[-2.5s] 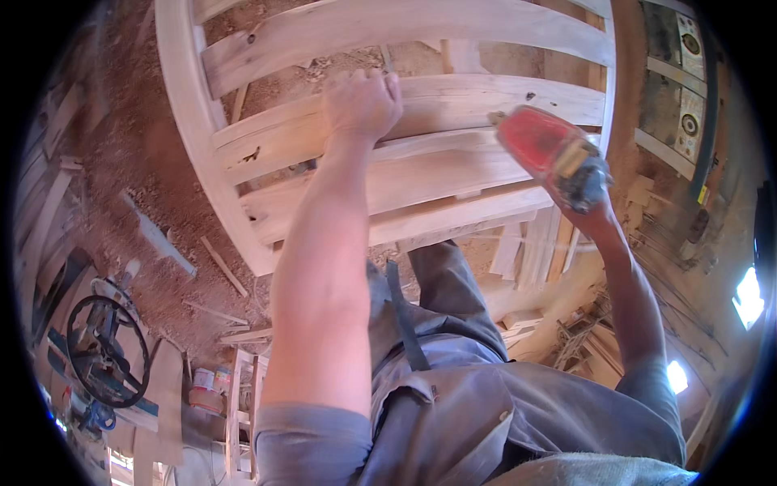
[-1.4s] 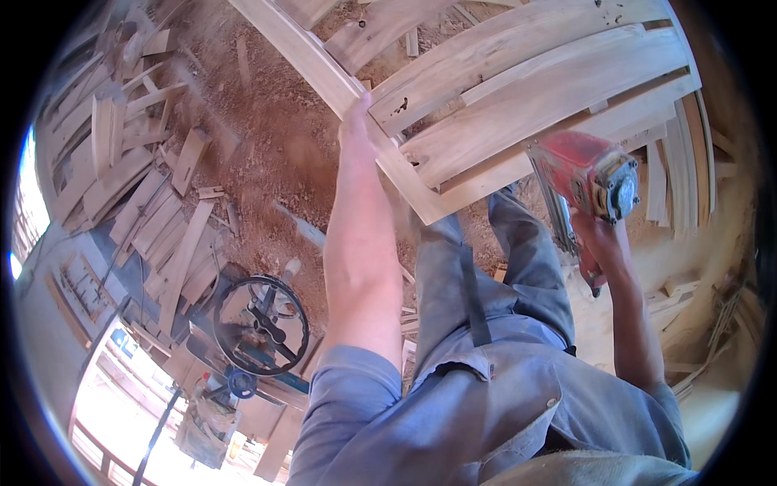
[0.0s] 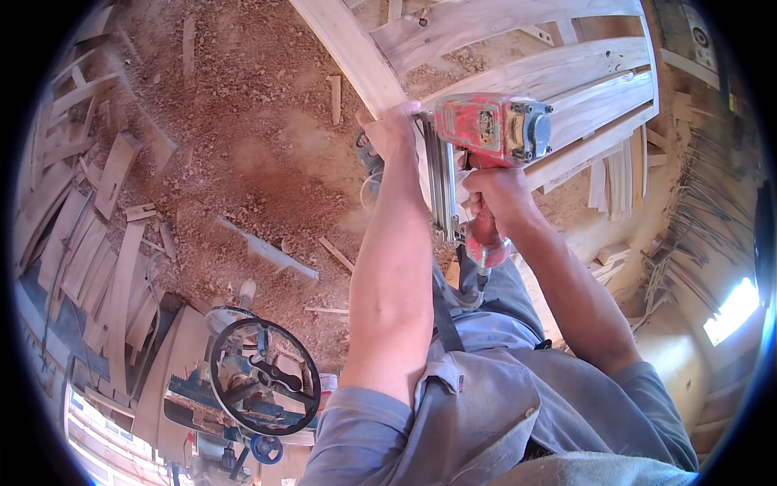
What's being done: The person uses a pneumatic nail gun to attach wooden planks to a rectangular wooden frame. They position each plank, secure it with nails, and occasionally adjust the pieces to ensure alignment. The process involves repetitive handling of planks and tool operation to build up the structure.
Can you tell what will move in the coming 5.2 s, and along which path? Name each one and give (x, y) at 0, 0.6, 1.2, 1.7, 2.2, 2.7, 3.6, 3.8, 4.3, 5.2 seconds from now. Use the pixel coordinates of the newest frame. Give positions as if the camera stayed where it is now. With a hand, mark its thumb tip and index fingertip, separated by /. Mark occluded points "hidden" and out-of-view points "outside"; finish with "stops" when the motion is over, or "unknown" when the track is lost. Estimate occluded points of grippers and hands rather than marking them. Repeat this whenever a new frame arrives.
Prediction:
red pneumatic nail gun: (483, 148) (506, 170) (485, 163) (509, 182) (496, 186) (518, 210) (496, 213) (493, 215) (535, 220) (567, 229)
left hand: (411, 104)/(368, 110) (416, 122)/(378, 108) (428, 138)/(378, 111) (428, 133)/(387, 112) (427, 128)/(377, 112) (441, 158)/(381, 133) (399, 139)/(390, 132) (401, 139)/(388, 134) (432, 151)/(399, 140) (395, 173)/(366, 156)
right hand: (468, 183)/(471, 180) (491, 201)/(495, 199) (473, 195)/(475, 204) (495, 216)/(493, 206) (482, 220)/(478, 206) (504, 241)/(502, 230) (485, 241)/(483, 245) (480, 241)/(479, 246) (521, 241)/(520, 231) (554, 244)/(554, 244)

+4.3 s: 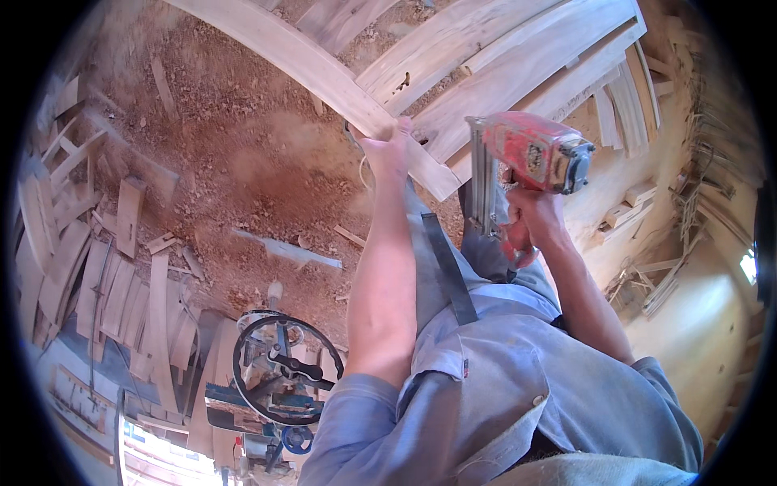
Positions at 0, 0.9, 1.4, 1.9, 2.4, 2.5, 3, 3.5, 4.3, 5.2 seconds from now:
red pneumatic nail gun: (522, 168) (569, 172) (612, 99) (598, 83) (595, 90) (597, 89) (599, 96) (594, 95) stops
narrow wooden spacer strip: (520, 34) (520, 34) (520, 34) (533, 1) outside outside outside outside stops
darker wooden plank with knotted end: (342, 18) (342, 18) (342, 18) (342, 18) (342, 18) (342, 18) (342, 18) outside outside outside
left hand: (398, 118)/(365, 116) (367, 150)/(338, 140) (437, 103)/(406, 69) (492, 35)/(478, 22) outside outside outside outside outside outside
right hand: (511, 195)/(508, 183) (557, 191)/(557, 192) (596, 110)/(599, 118) (579, 95)/(581, 95) (578, 100)/(581, 94) (579, 102)/(581, 94) (587, 107)/(585, 101) (584, 114)/(583, 111) (589, 115)/(583, 99) (583, 115)/(580, 117)

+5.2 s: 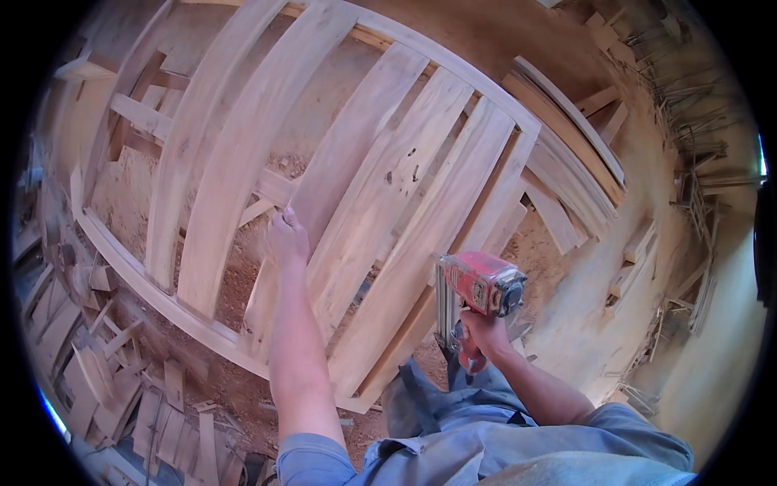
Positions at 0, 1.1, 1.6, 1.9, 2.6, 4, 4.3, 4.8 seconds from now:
red pneumatic nail gun: (476, 292) (440, 31) (436, 36) (450, 38) (467, 54) (330, 191) (361, 208) (366, 219)
darker wooden plank with knotted end: (330, 176) (334, 173) (336, 172) (334, 170) (338, 171) (301, 227) (303, 226) (306, 223)
left hand: (285, 208)/(284, 217) (287, 207)/(292, 218) (288, 210)/(294, 221) (287, 211)/(292, 222) (288, 210)/(292, 220) (283, 227)/(293, 237) stops
right hand: (466, 315)/(465, 317) (442, 54)/(448, 56) (442, 60)/(445, 60) (455, 64)/(456, 62) (471, 78)/(473, 76) (345, 201)/(333, 181) (376, 209)/(357, 191) (383, 208)/(374, 193)

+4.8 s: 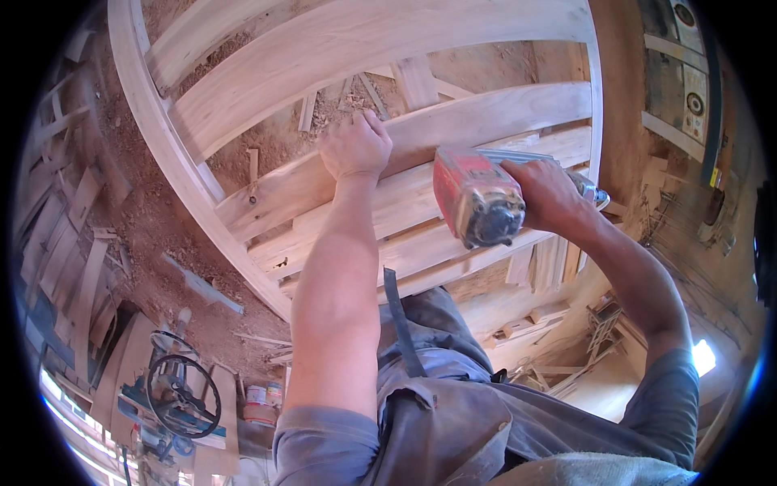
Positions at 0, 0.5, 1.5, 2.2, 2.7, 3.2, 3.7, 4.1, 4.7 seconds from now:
red pneumatic nail gun: (483, 194) (485, 324) (370, 375) (228, 272) (217, 275) (241, 302) (241, 301) (306, 329) (392, 287)
darker wooden plank with knotted end: (413, 139) (411, 138) (333, 172) stops
left hand: (371, 114)/(364, 128) (384, 110)/(373, 117) (229, 258)/(229, 266) (225, 165)/(231, 160) (223, 168)/(225, 160) (245, 202)/(220, 178) (247, 204)/(224, 179) (243, 211)/(215, 184) (265, 228)/(250, 190)
right hand: (507, 202)/(510, 184) (471, 344)/(484, 321) (367, 374)/(368, 350) (243, 285)/(246, 288) (224, 286)/(229, 278) (244, 311)/(251, 300) (241, 307)/(248, 296) (302, 324)/(309, 318) (375, 284)/(376, 283)

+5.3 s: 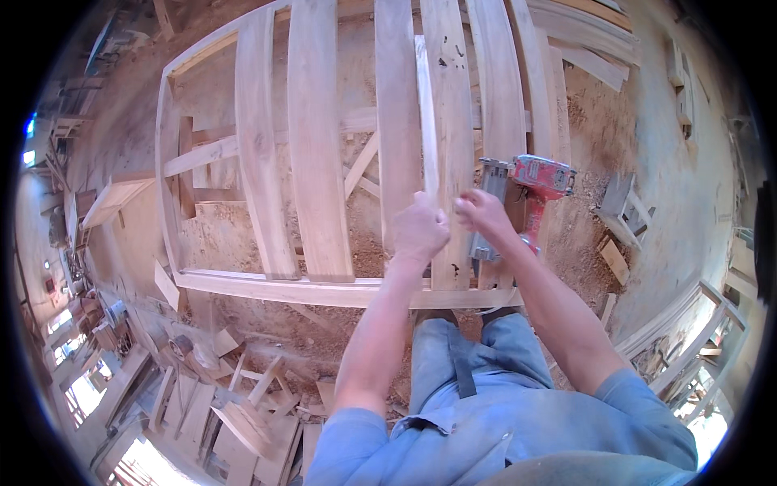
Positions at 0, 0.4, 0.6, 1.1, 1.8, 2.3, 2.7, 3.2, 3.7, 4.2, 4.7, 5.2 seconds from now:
narrow wooden spacer strip: (429, 128) (437, 148) (406, 132) (383, 101) (379, 111) (376, 109) (376, 107) (375, 106) (378, 107) (395, 166) (386, 159) (370, 109)
wide pale wooden plank: (316, 128) (316, 128) (316, 128) (316, 128) (332, 123) (341, 129) (344, 127) (343, 123) (345, 123) (353, 169) (354, 170) (342, 117)
left hand: (442, 210)/(425, 205) (450, 278)/(432, 265) (429, 252)/(411, 243) (361, 195)/(351, 194) (306, 183)/(316, 200) (309, 193)/(319, 213) (313, 191)/(324, 210) (314, 189)/(325, 209) (311, 184)/(320, 196) (330, 181)/(332, 184) (344, 201)/(329, 197) (312, 101)/(301, 104)
right hand: (464, 199)/(464, 198) (428, 230)/(433, 213) (403, 205)/(408, 192) (380, 131)/(389, 98) (378, 132)/(382, 98) (373, 128)/(381, 98) (373, 128)/(381, 97) (373, 128)/(380, 97) (374, 125)/(382, 96) (384, 120)/(391, 99) (383, 115)/(384, 94) (376, 127)/(381, 99)

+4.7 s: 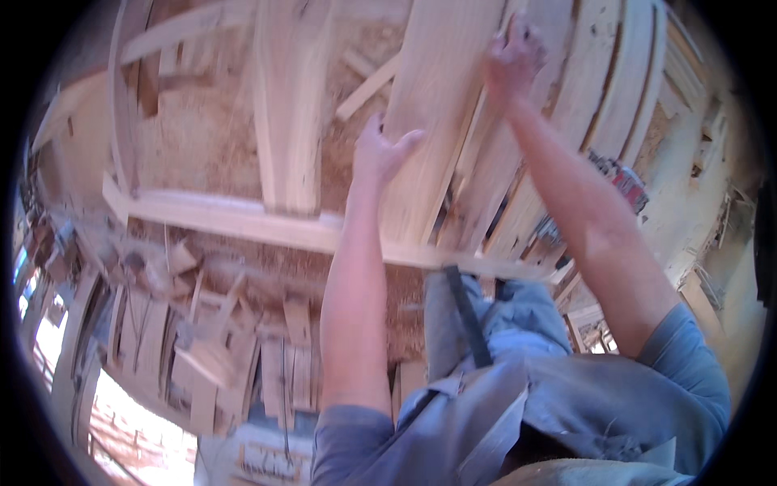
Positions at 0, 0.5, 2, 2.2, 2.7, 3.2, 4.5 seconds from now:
red pneumatic nail gun: (617, 185) (617, 185) (617, 185) (617, 185) (627, 194) (676, 42) hidden
narrow wooden spacer strip: (488, 91) (506, 33) (529, 18) stops
wide pale wooden plank: (435, 85) (455, 16) (462, 18) (465, 16) (443, 24) (458, 21) (470, 15)
left hand: (419, 125)/(383, 107) outside (446, 20)/outside (441, 10)/outside (409, 45)/(395, 55) (417, 47)/(403, 55) (428, 53)/(412, 57)
right hand: (503, 38)/(518, 18) (497, 51)/(519, 24) outside (653, 121)/(665, 113) (597, 216)/(597, 217) (653, 65)/(649, 51) unknown

